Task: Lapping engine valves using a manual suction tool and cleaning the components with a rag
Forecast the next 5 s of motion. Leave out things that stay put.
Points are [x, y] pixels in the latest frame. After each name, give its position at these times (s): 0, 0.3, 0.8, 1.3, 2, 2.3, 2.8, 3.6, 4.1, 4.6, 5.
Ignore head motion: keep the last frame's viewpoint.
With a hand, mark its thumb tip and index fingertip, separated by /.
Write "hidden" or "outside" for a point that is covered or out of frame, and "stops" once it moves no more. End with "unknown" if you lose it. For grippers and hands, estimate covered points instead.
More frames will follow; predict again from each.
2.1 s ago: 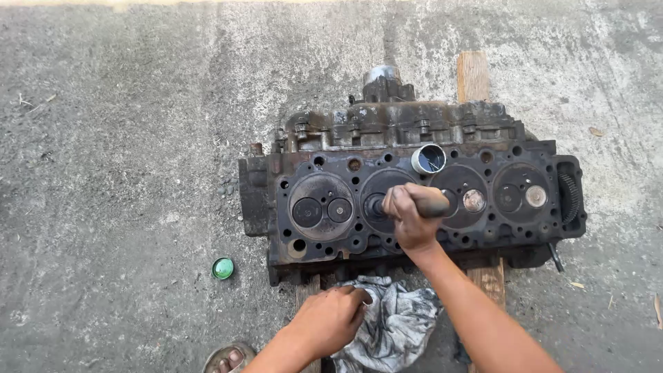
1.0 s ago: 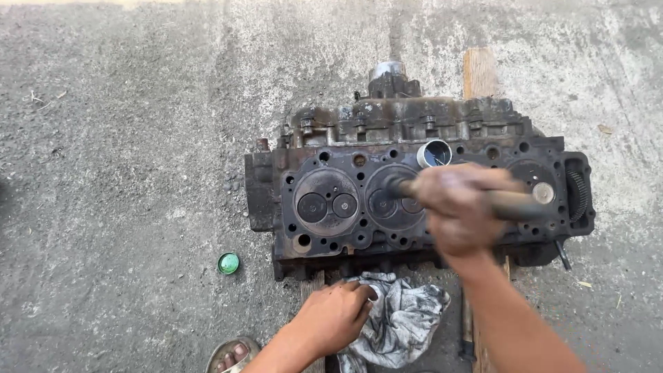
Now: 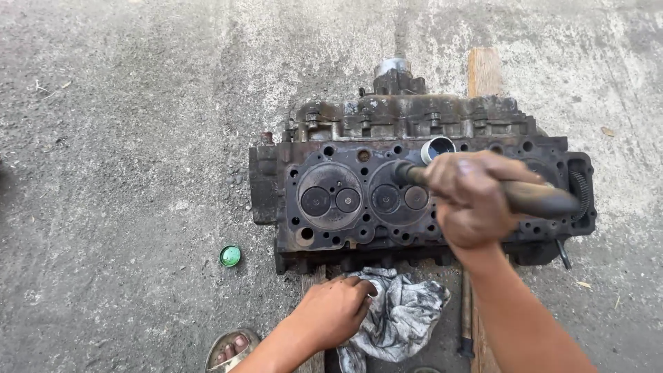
suction valve lapping stick: [482, 190] [425, 195] [421, 193] [408, 197] [452, 188] [426, 191] [415, 191] [420, 197] [539, 171] [427, 199] [423, 190]
left hand: [367, 300]/[363, 294] [365, 299]/[361, 292] [365, 293]/[362, 286] [370, 297]/[368, 289] [366, 294]/[360, 291] [361, 297]/[357, 289] [365, 292]/[362, 285] [366, 290]/[365, 281] [367, 291]/[365, 283] [360, 290]/[357, 280] [357, 294]/[355, 287]
right hand: [465, 168]/[516, 166] [414, 182]/[428, 200] [406, 186]/[420, 204] [389, 189]/[400, 206] [437, 174]/[446, 198] [412, 180]/[420, 200] [402, 175]/[408, 187] [404, 184]/[414, 209] [537, 169]/[562, 218] [411, 187]/[425, 206] [405, 183]/[408, 180]

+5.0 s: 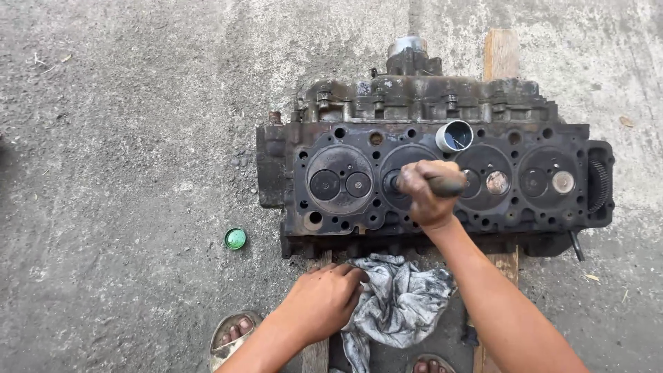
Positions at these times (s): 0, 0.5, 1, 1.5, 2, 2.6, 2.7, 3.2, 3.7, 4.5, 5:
suction valve lapping stick: [429, 184] [439, 189] [477, 176] [597, 148] [534, 206] [409, 262] [393, 266] [341, 278] [341, 241] [325, 267] [308, 261]
engine valve: [393, 183] [398, 187] [413, 186] [475, 171] [403, 209] [311, 253] [304, 257] [326, 188] [347, 164] [316, 206] hidden
stained white rag: [399, 303] [399, 303] [399, 303] [399, 303] [399, 303] [399, 303] [399, 303] [379, 298] [421, 317] [369, 298] [367, 309]
left hand: [358, 289]/[355, 282] [372, 284]/[371, 277] [381, 225]/[379, 192] [451, 190]/[447, 173] [476, 331]/[472, 328] [415, 275]/[411, 243] [394, 274]/[396, 247] [363, 259]/[366, 250] [361, 230]/[362, 217] [339, 260]/[334, 238] [323, 256]/[297, 241]
right hand: [410, 177]/[414, 174] [422, 177]/[431, 200] [446, 155]/[467, 194] outside [598, 173]/[607, 203] [412, 231]/[409, 248] [416, 240]/[367, 256] [352, 345]/[373, 315] [471, 304]/[444, 289] [354, 341]/[345, 328] [360, 314]/[367, 289]

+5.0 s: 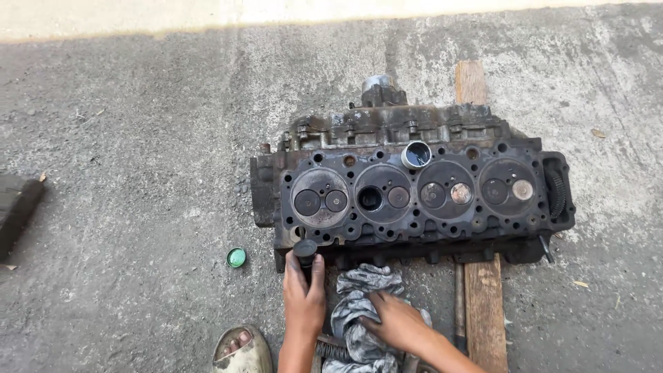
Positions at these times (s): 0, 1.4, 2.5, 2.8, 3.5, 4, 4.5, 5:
suction valve lapping stick: [306, 265] [489, 179] [484, 172] stops
engine valve: hidden [251, 269] [276, 302] [305, 320] [300, 344] [333, 331] [354, 323] hidden
stained white rag: [370, 317] [379, 316] [379, 316] [357, 332] [373, 337] [368, 315] [371, 316] [369, 323]
wire brush with black handle: [333, 348] [333, 348] [340, 338] [366, 295] [410, 273] [400, 280] [412, 269] [413, 254]
left hand: [320, 260]/[298, 250] [243, 288]/[243, 280] [278, 308]/[287, 299] [329, 329]/[325, 317] [321, 366]/[329, 332] [364, 332]/[365, 329] [385, 339]/[367, 300] [380, 369]/[366, 357]
right hand: [363, 322]/[371, 298] [488, 205]/[501, 191] [347, 351]/[346, 340] [372, 308]/[361, 292] [406, 286]/[403, 277] [394, 292]/[390, 265] [410, 273]/[415, 265] [430, 244]/[436, 219]

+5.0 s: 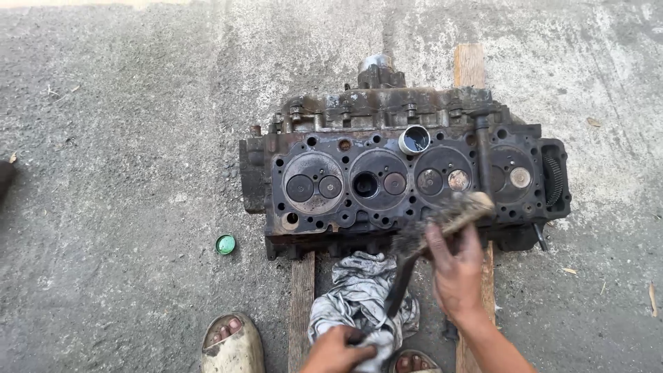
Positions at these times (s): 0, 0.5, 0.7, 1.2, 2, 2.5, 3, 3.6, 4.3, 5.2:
engine valve: hidden hidden hidden [396, 287] [305, 175] [334, 175] [348, 179] [303, 177] [321, 165] [329, 181]
stained white rag: [363, 308] [372, 298] [370, 305] [385, 261] [368, 258] [357, 260] [370, 267] [397, 253] [349, 247] [375, 243]
wire brush with black handle: [420, 242] [267, 288] [271, 219] stops
left hand: [373, 353]/[360, 341] [411, 366]/[404, 357] [389, 337]/[382, 330] [409, 306]/[413, 266] [313, 165]/[334, 176] [336, 163]/[352, 184] [343, 143]/[361, 169] [293, 159]/[321, 173] [316, 152]/[330, 158] [303, 144]/[321, 158]
right hand: [431, 232]/[437, 208] [259, 269]/[253, 265] [295, 251]/[285, 249] [366, 300]/[356, 286] [345, 229]/[336, 211] [355, 228]/[345, 215] [363, 217]/[358, 217] [397, 227]/[392, 214] [337, 235]/[335, 202] [342, 231]/[343, 212]

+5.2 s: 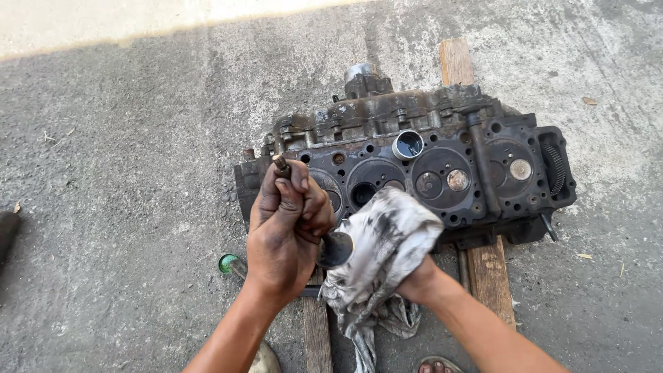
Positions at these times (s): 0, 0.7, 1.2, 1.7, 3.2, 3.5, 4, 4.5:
engine valve: [312, 212] [304, 215] [311, 238] [303, 238] [311, 234] [316, 242] [337, 258] [286, 255]
stained white rag: [378, 254] [366, 273] [371, 256] [360, 275] [360, 258] [365, 262] [367, 280] [374, 288]
left hand: [280, 180]/[302, 190] [274, 179]/[295, 192] [275, 186]/[299, 215] [269, 191]/[277, 221] [285, 184]/[308, 215] [284, 187]/[304, 223] [303, 189]/[315, 231] [245, 201]/[256, 236]
right hand: [341, 248]/[341, 228] [356, 248]/[355, 234] [347, 264]/[345, 251] [347, 282]/[344, 269] [358, 314]/[353, 303] [359, 317]/[354, 305] [363, 318]/[358, 308] [363, 311]/[356, 302]

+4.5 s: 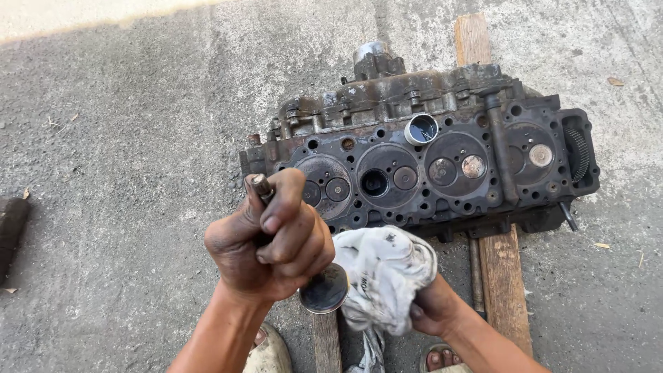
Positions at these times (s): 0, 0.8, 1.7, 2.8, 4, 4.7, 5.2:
engine valve: [297, 243] [321, 233] [327, 242] [310, 189] [338, 201] stops
stained white rag: [383, 277] [360, 283] [372, 292] [370, 279] [365, 272] stops
left hand: [254, 187]/[266, 224] [295, 184]/[313, 221] [285, 175]/[302, 222] [303, 161]/[307, 160] [338, 221]/[334, 191] [290, 243]/[275, 222] [290, 244]/[277, 221]
right hand: [372, 300]/[365, 291] [360, 301]/[351, 291] [367, 294]/[356, 282] [401, 263]/[392, 255] [369, 207]/[373, 207] [377, 192]/[388, 194] [398, 187]/[402, 192]

